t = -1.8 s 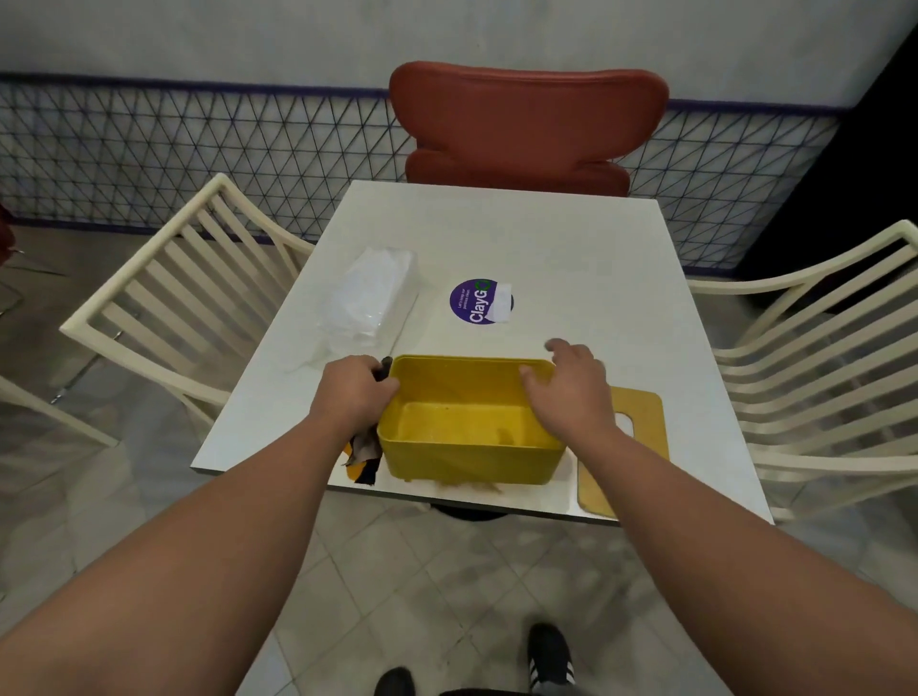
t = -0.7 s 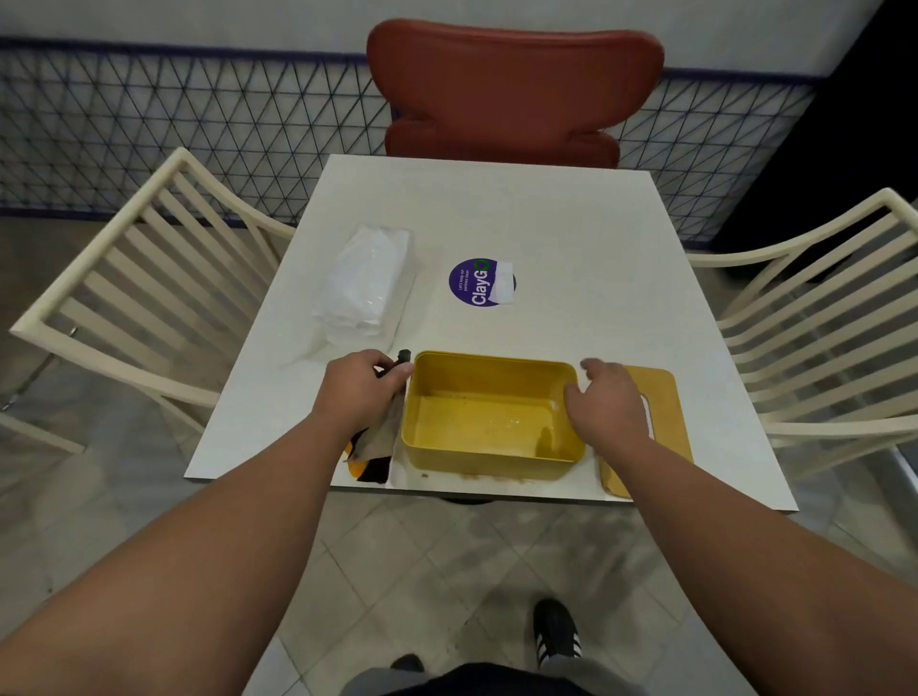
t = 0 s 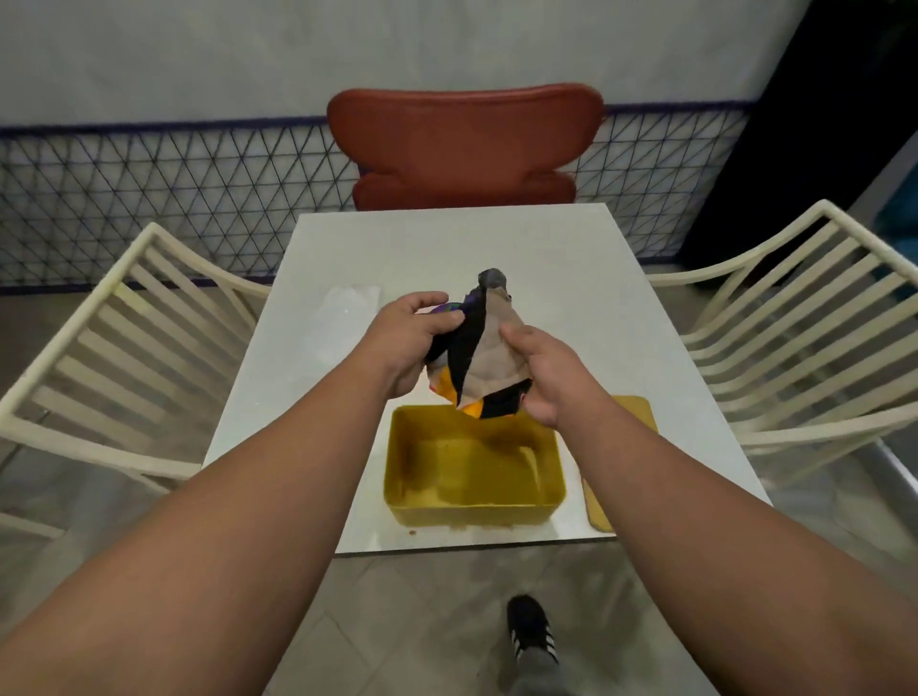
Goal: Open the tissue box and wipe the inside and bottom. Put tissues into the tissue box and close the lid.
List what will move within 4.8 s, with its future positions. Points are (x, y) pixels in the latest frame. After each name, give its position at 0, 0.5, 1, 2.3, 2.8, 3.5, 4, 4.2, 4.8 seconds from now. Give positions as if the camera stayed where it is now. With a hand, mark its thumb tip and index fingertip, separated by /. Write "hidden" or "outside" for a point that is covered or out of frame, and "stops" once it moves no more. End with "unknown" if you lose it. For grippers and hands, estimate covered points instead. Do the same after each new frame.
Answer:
round multicolored rag: (479, 352) (563, 327) (568, 349) (522, 302) stops
stack of white tissues: (344, 319) (344, 319) (344, 319) (344, 319) (334, 334) (333, 339) (330, 347) stops
clear plastic wrapper: (341, 326) (341, 326) (341, 326) (339, 346) (338, 341) (337, 344) stops
left hand: (460, 319)/(455, 306) (532, 315)/(532, 299) (536, 339)/(540, 324) (326, 393)/(325, 396) (320, 377)/(323, 381) (325, 388)/(324, 387) (320, 380)/(320, 392) (316, 377)/(323, 392) (288, 370)/(310, 391)
right hand: (499, 330)/(487, 334) (588, 314)/(593, 301) (602, 336)/(598, 326) (355, 328)/(373, 341) (355, 333)/(371, 339) (357, 290)/(370, 282) (380, 289)/(374, 293) (372, 287)/(371, 294) (372, 289)/(372, 295)

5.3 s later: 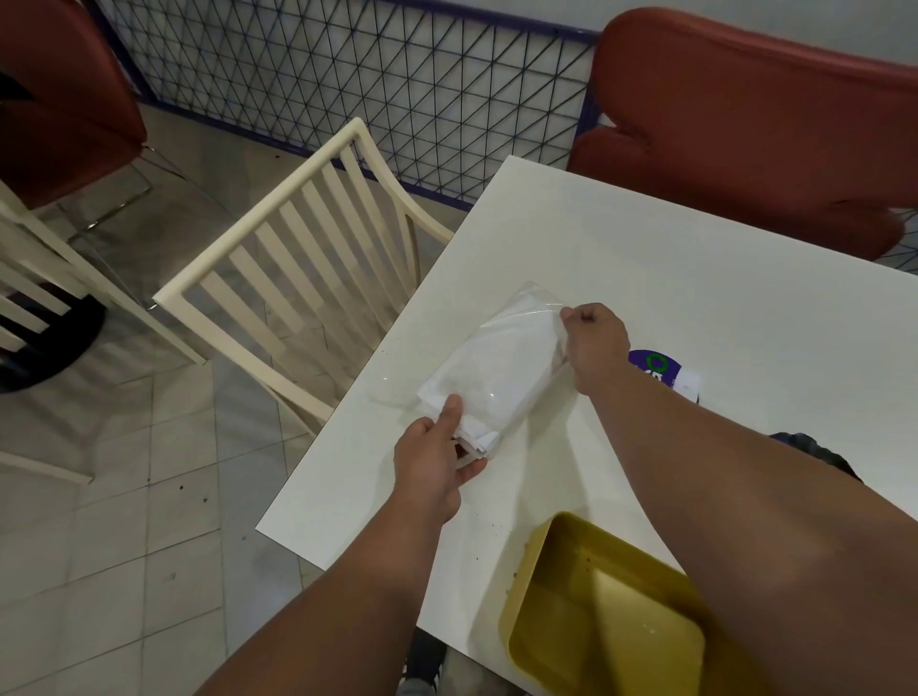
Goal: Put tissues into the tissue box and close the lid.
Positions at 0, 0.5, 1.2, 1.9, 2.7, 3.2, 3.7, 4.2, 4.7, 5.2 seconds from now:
stack of white tissues: (489, 375) (484, 386) (456, 409) (432, 435) (329, 451) (475, 409) (674, 414) (704, 520) (692, 595) (652, 633)
clear plastic wrapper: (495, 366) (493, 371) (491, 375) (495, 377) (478, 387) (483, 398) (489, 412) (497, 429) stops
left hand: (459, 396)/(459, 426) (460, 412)/(460, 418) (439, 419)/(437, 418) (419, 443)/(411, 435) (285, 476)/(305, 443) (436, 406)/(437, 372) (636, 408)/(619, 408) (696, 521)/(643, 489) (680, 593)/(625, 541) (622, 598)/(573, 565)
right hand: (569, 307)/(567, 318) (572, 306)/(566, 317) (578, 308)/(571, 318) (504, 339)/(500, 355) (506, 333)/(510, 364) (581, 383)/(567, 373) (767, 447)/(672, 429) (809, 589)/(783, 533) (797, 646)/(771, 598) (741, 682)/(758, 669)

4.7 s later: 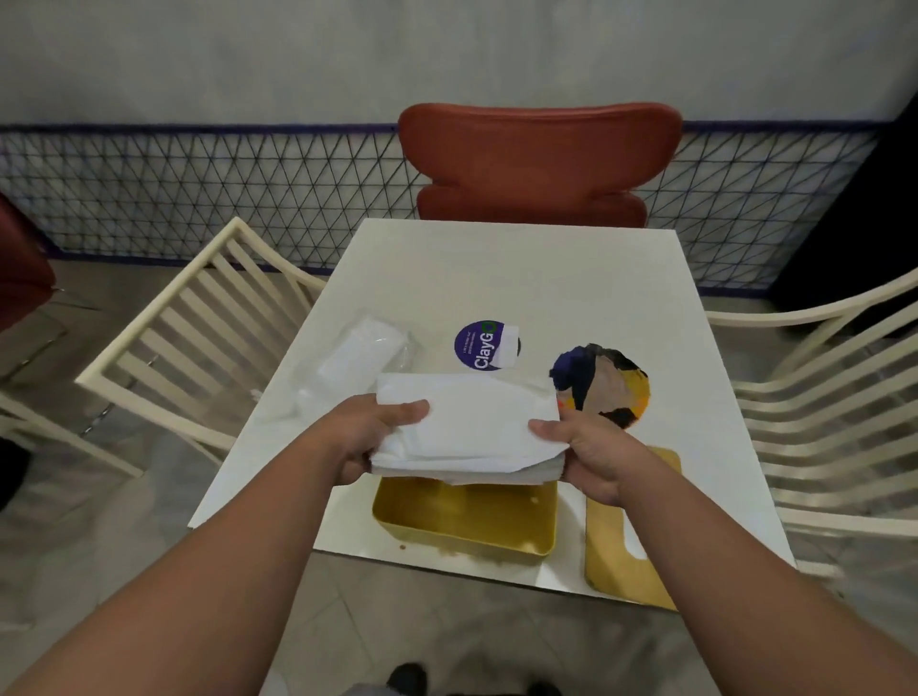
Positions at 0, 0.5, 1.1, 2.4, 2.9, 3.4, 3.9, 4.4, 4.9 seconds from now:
stack of white tissues: (468, 425) (471, 473) (476, 487) (468, 487) (463, 494) stops
stack of white tissues: (354, 364) (354, 364) (354, 364) (354, 364) (354, 364) (341, 367) (355, 370) (358, 372) (330, 382)
left hand: (435, 408)/(424, 408) (437, 449)/(409, 446) (426, 471)/(434, 473) (441, 485)/(447, 458) (304, 435)/(307, 448) (309, 397)/(296, 429) (323, 384)/(325, 409) (332, 385)/(329, 403) (309, 401)/(310, 421)
right hand: (525, 428)/(517, 413) (519, 474)/(538, 470) (516, 499)/(511, 510) (477, 509)/(480, 454) (415, 344)/(429, 354) (392, 319)/(417, 314) (388, 323)/(397, 330) (396, 320)/(403, 334) (397, 321)/(397, 338)

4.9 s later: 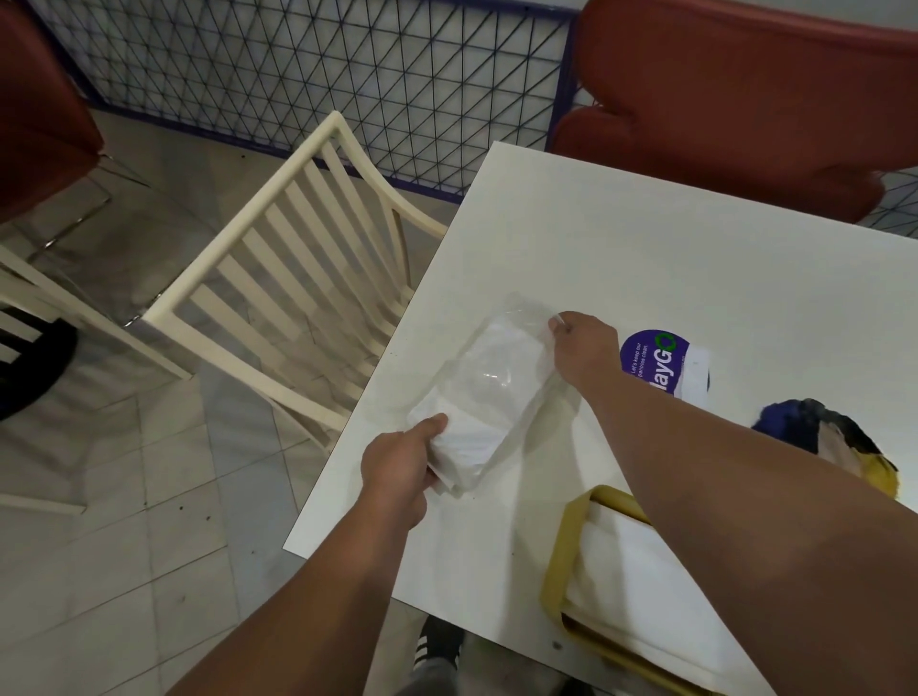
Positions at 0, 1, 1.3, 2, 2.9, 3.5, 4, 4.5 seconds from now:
stack of white tissues: (478, 399) (418, 465) (392, 479) (389, 578) (749, 550) (727, 604) (712, 615) (701, 610)
clear plastic wrapper: (495, 380) (501, 362) (500, 356) (513, 394) (501, 407) stops
left hand: (446, 419)/(438, 437) (403, 473)/(392, 458) (375, 499)/(370, 472) (347, 581)/(340, 538) (666, 528)/(660, 513) (661, 552)/(630, 538) (634, 556)/(614, 533) (646, 561)/(606, 481)
right hand: (563, 320)/(558, 344) (526, 356)/(548, 385) (518, 384)/(532, 384) (570, 381)/(562, 420) outside/(842, 531) (798, 610)/(803, 603) (803, 613)/(832, 589) (778, 602)/(836, 574)

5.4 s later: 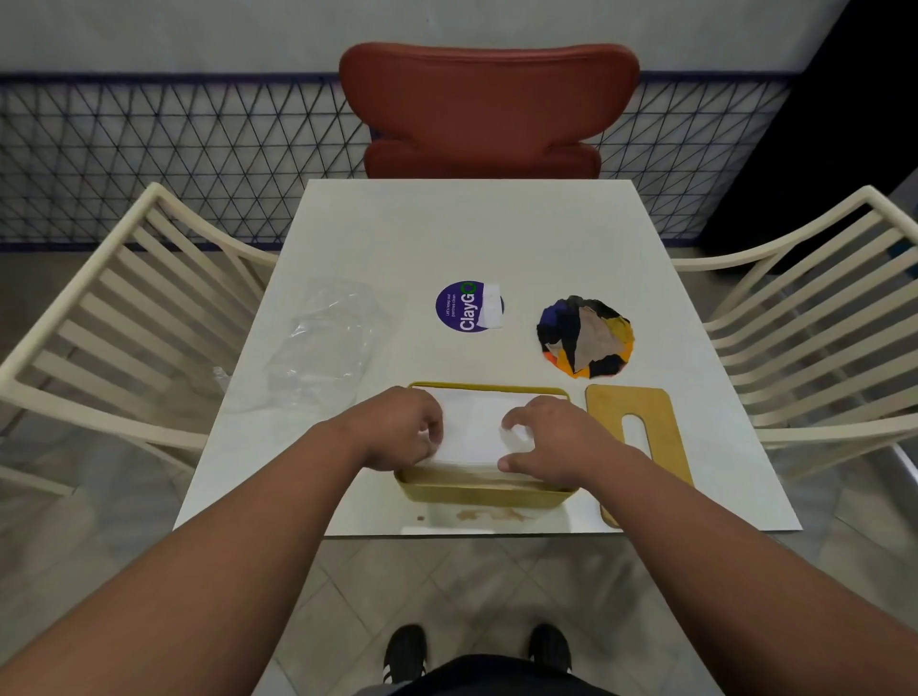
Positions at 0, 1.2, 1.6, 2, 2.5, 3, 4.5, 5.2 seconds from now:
slotted wooden lid: (638, 445) (638, 445) (638, 445) (638, 445) (645, 445) (544, 323) (484, 423) (482, 430)
stack of white tissues: (480, 435) (484, 435) (484, 436) (500, 435) (508, 434) (498, 438) (480, 425) (480, 425)
left hand: (431, 443)/(439, 445) (456, 412)/(449, 412) (454, 420)/(441, 407) (479, 421)/(474, 395) (480, 419)/(471, 408) (480, 422)/(468, 412) (450, 386)/(459, 375) (448, 400)/(454, 389)
right hand: (494, 459)/(500, 416) (506, 421)/(517, 408) (505, 426)/(520, 409) (615, 392)/(625, 401) (593, 456)/(628, 461) (544, 415)/(545, 361) (497, 480)/(483, 429) (498, 485)/(484, 436)

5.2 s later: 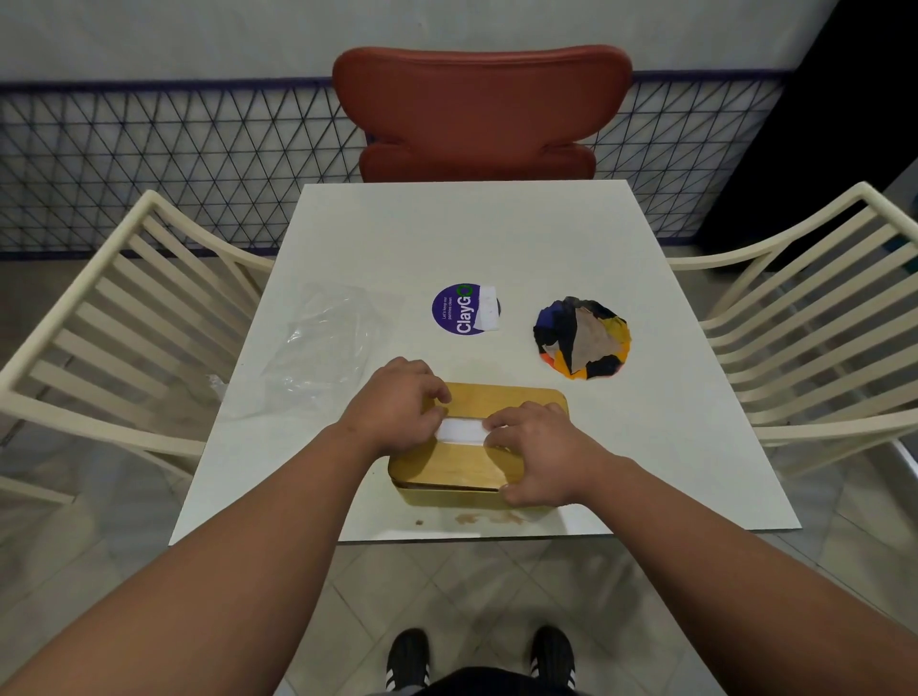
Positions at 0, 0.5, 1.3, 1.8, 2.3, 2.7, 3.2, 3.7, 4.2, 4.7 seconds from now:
left hand: (444, 404)/(450, 393) (445, 416)/(444, 376) (445, 416)/(443, 374) (444, 414)/(443, 372) (447, 420)/(444, 374) (469, 438)/(464, 391) (466, 404)/(468, 399) (460, 412)/(463, 401) stops
right hand: (495, 488)/(481, 439) (498, 490)/(483, 441) (499, 442)/(494, 426) (497, 422)/(489, 427) (491, 422)/(486, 426) (500, 431)/(501, 424) (508, 405)/(501, 410) (508, 412)/(504, 415) stops

